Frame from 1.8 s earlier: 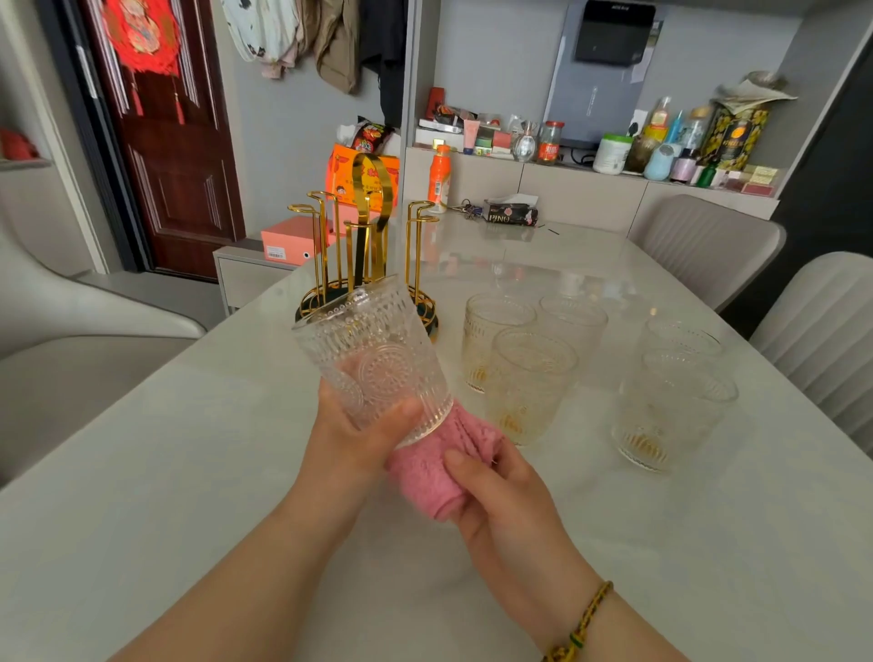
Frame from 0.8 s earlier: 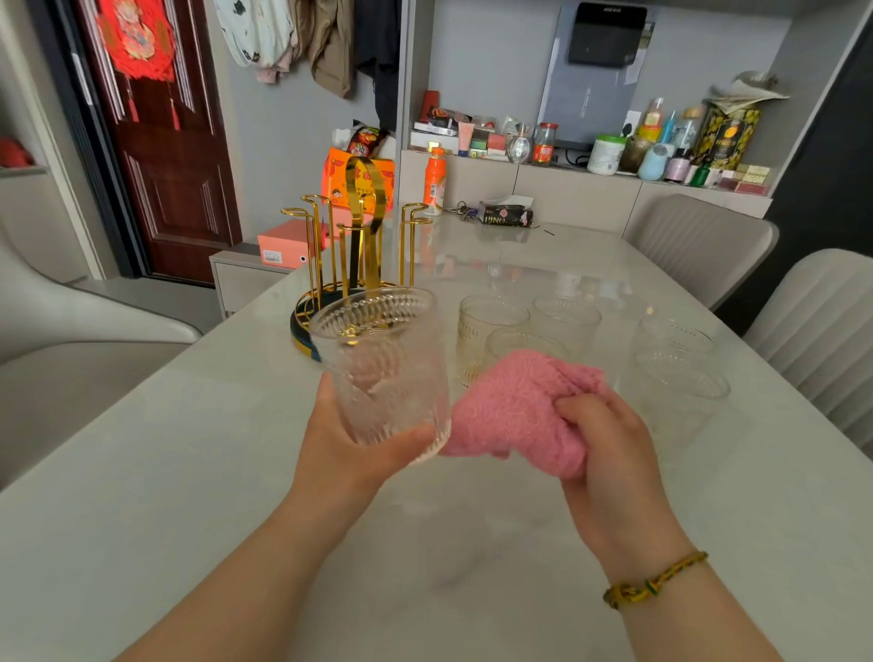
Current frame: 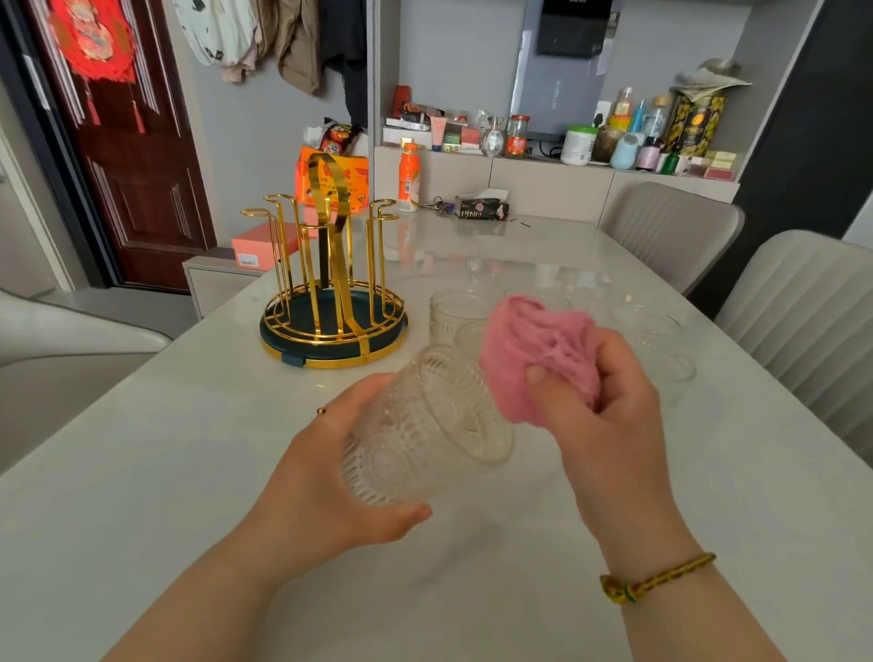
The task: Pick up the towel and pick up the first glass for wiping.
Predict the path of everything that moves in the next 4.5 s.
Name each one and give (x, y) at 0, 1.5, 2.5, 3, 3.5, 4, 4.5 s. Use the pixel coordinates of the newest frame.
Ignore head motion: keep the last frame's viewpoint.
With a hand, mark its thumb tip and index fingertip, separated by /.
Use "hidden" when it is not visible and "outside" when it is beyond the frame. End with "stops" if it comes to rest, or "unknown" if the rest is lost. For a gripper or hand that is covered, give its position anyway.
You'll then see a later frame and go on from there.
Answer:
clear embossed glass: (423, 430) (410, 453) (396, 455) (397, 452) (382, 437) (389, 453) (388, 434)
pink towel: (537, 358) (473, 408) (460, 407) (468, 411) (449, 429) (451, 415) (453, 427)
left hand: (442, 532)/(442, 377) (364, 398)/(411, 406) (366, 394)/(379, 385) (350, 376)/(418, 399) (343, 390)/(364, 345) (364, 371)/(370, 372) (345, 383)/(369, 341)
right hand: (527, 372)/(534, 352) (440, 425)/(454, 356) (422, 433)/(438, 374) (431, 437)/(451, 381) (417, 421)/(404, 414) (416, 433)/(426, 416) (424, 421)/(435, 371)

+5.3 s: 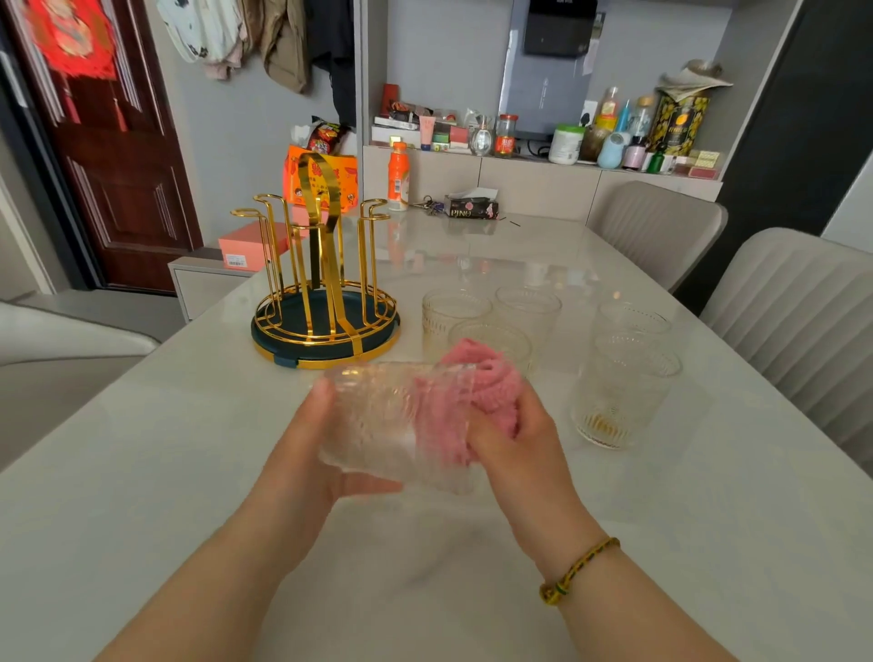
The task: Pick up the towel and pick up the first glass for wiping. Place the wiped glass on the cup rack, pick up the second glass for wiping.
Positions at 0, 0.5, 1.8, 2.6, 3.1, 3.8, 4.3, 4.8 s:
clear embossed glass: (400, 423) (389, 429) (381, 416) (277, 248) (300, 202) (308, 274) stops
pink towel: (468, 401) (442, 427) (446, 423) (468, 413) (468, 411) (467, 418) (470, 432) (496, 483)
left hand: (344, 359)/(392, 366) (339, 391)/(355, 349) (315, 383)/(354, 354) (273, 189)/(229, 146) (337, 168)/(284, 112) (353, 250)/(317, 208) (461, 424)/(454, 401) (478, 404)/(482, 419)
right hand: (434, 404)/(455, 361) (419, 411)/(413, 388) (432, 403)/(413, 401) (536, 373)/(448, 359) (520, 374)/(449, 365) (497, 378)/(474, 387) (512, 401)/(432, 384) (496, 464)/(485, 409)

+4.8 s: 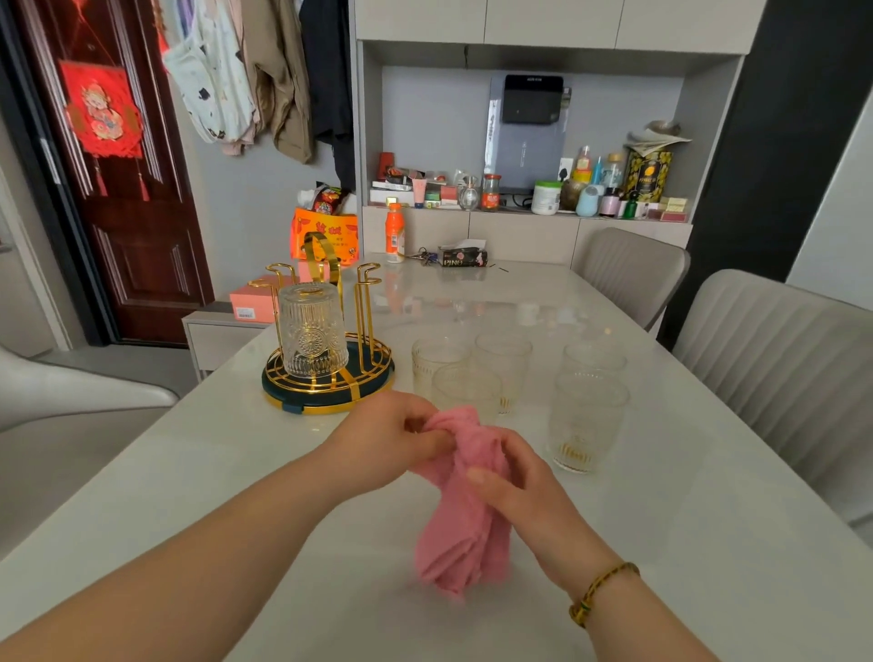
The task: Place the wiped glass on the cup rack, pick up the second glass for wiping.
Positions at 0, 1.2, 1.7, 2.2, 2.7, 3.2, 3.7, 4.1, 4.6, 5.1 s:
pink towel: (464, 498) (551, 469) (431, 449) (434, 444) (435, 454) (441, 453) (439, 450) (437, 473) (450, 462) (439, 474)
clear embossed glass: (467, 390) (448, 409) (376, 419) (394, 436) (394, 441) (395, 441) (391, 438) (383, 422) (403, 431) (378, 421)
left hand: (451, 436)/(451, 447) (475, 432)/(437, 388) (400, 436)/(397, 417) (397, 446)/(409, 436) (389, 454)/(407, 444) (397, 457)/(407, 444) (388, 451)/(406, 440) (373, 415)/(391, 424) (407, 433)/(407, 435) (403, 444)/(401, 434)
right hand: (457, 479)/(455, 439) (558, 435)/(561, 440) (412, 420)/(423, 412) (423, 446)/(416, 424) (425, 451)/(418, 432) (429, 451)/(425, 433) (430, 449)/(424, 431) (422, 441)/(421, 429) (429, 442)/(434, 424) (416, 453)/(421, 449)

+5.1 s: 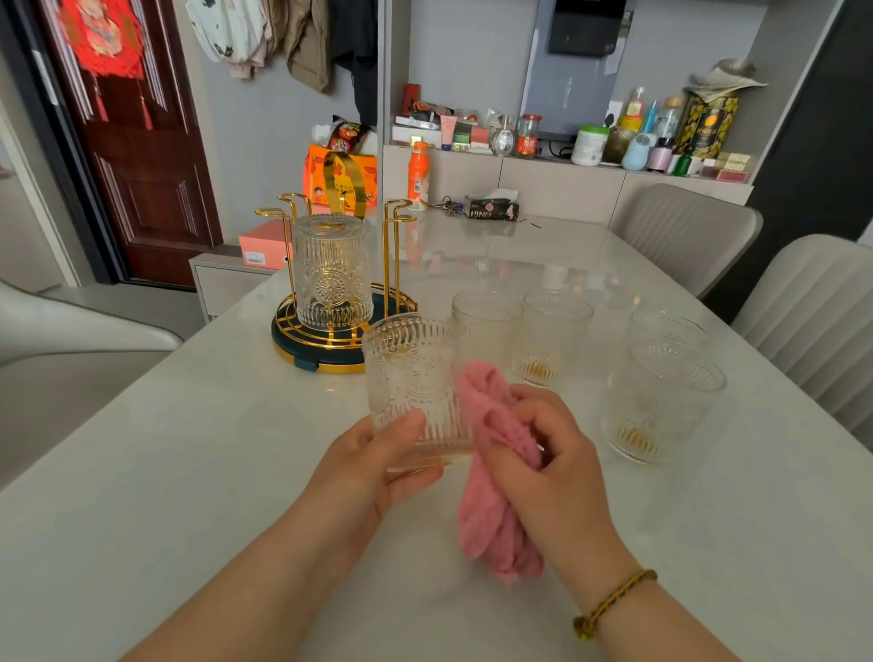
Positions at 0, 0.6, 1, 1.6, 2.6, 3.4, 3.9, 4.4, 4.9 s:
pink towel: (496, 467) (479, 464) (494, 482) (495, 473) (504, 464) (496, 448) (489, 471) (493, 467) (525, 439)
clear embossed glass: (416, 392) (413, 391) (411, 384) (430, 399) (430, 386) (436, 400) (419, 374) (429, 370) (445, 416)
left hand: (450, 424)/(441, 408) (424, 432)/(440, 400) (433, 445)/(446, 406) (443, 440)/(446, 395) (446, 469)/(450, 404) (463, 471)/(453, 406) (420, 434)/(439, 395) (424, 418)/(415, 375) (467, 471)/(474, 429)
right hand: (467, 437)/(474, 433) (465, 460)/(467, 443) (468, 448)/(487, 449) (478, 422)/(491, 428) (477, 412)/(492, 414) (481, 447)/(483, 425) (474, 437)/(468, 420) (482, 439)/(482, 413) (511, 424)/(511, 406)

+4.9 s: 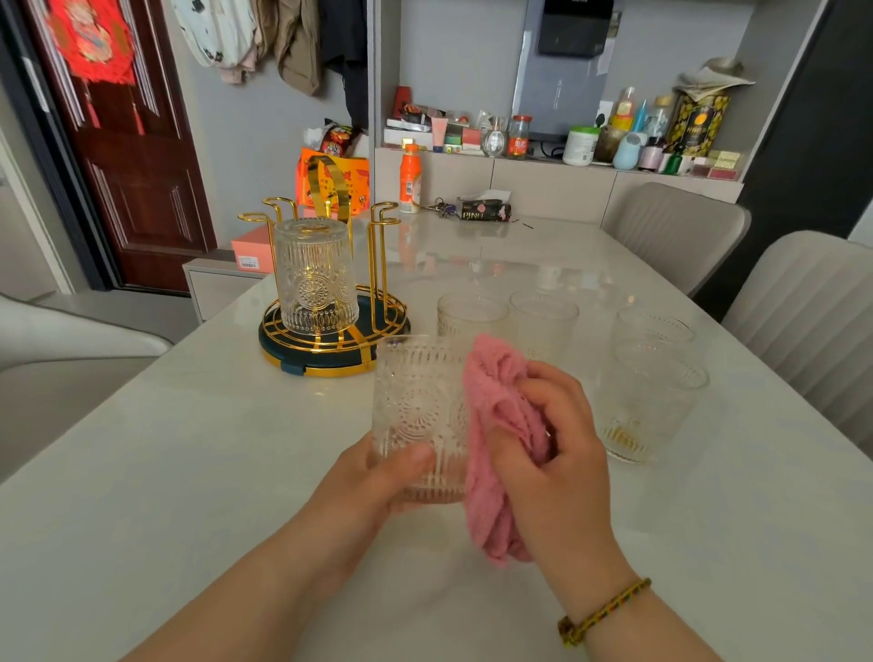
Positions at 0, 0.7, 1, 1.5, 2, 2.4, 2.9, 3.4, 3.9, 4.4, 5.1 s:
pink towel: (502, 440) (477, 478) (499, 447) (493, 456) (510, 440) (492, 443) (494, 445) (495, 457) (503, 435) (501, 442) (491, 459)
clear embossed glass: (424, 418) (403, 395) (418, 401) (428, 393) (429, 412) (425, 409) (424, 411) (423, 400) (427, 412) (430, 418) (414, 400)
left hand: (440, 473)/(456, 430) (403, 445)/(449, 407) (407, 458)/(460, 413) (394, 406)/(424, 411) (439, 471)/(452, 418) (444, 465)/(455, 415) (437, 463)/(448, 413) (428, 447)/(450, 417) (443, 472)/(448, 413) (445, 468)/(455, 420) (417, 444)/(444, 412)
right hand: (488, 425)/(487, 407) (455, 439)/(464, 437) (481, 417)/(477, 403) (486, 424)/(482, 407) (488, 414)/(500, 406) (475, 438)/(473, 412) (474, 436)/(476, 420) (472, 408)/(485, 396) (482, 416)/(480, 396) (479, 429)/(479, 413) (466, 416)/(473, 417)

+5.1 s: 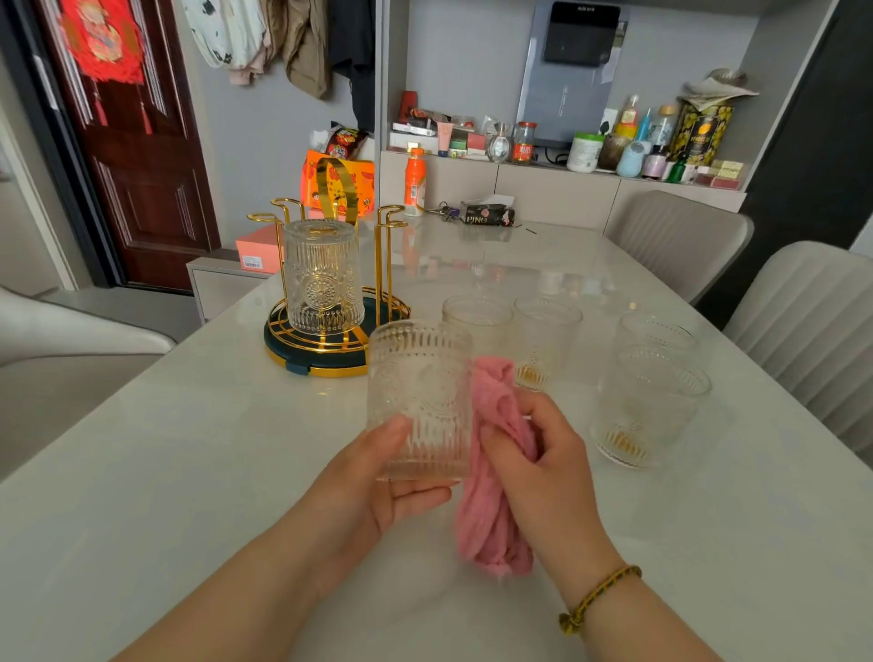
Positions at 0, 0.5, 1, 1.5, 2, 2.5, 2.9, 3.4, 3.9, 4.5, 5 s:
pink towel: (495, 461) (478, 474) (505, 441) (474, 458) (477, 467) (484, 465) (506, 445) (501, 454) (510, 441) (507, 449) (499, 456)
clear embossed glass: (420, 401) (400, 389) (422, 405) (418, 406) (411, 398) (414, 392) (439, 401) (427, 398) (430, 400) (437, 389) (422, 398)
left hand: (425, 444)/(449, 414) (396, 397)/(418, 398) (426, 456)/(442, 411) (427, 452)/(445, 413) (417, 444)/(436, 406) (387, 438)/(442, 410) (422, 417)/(432, 426) (424, 468)/(457, 424) (416, 468)/(457, 418) (429, 412)/(435, 413) (427, 461)/(458, 421)
right hand: (471, 418)/(478, 419) (465, 449)/(464, 441) (490, 423)/(481, 410) (463, 456)/(458, 431) (462, 458)/(457, 430) (459, 429)/(469, 412) (492, 433)/(486, 397) (476, 408)/(486, 418) (494, 416)/(494, 404) (493, 428)/(494, 418) (470, 410)/(481, 414)

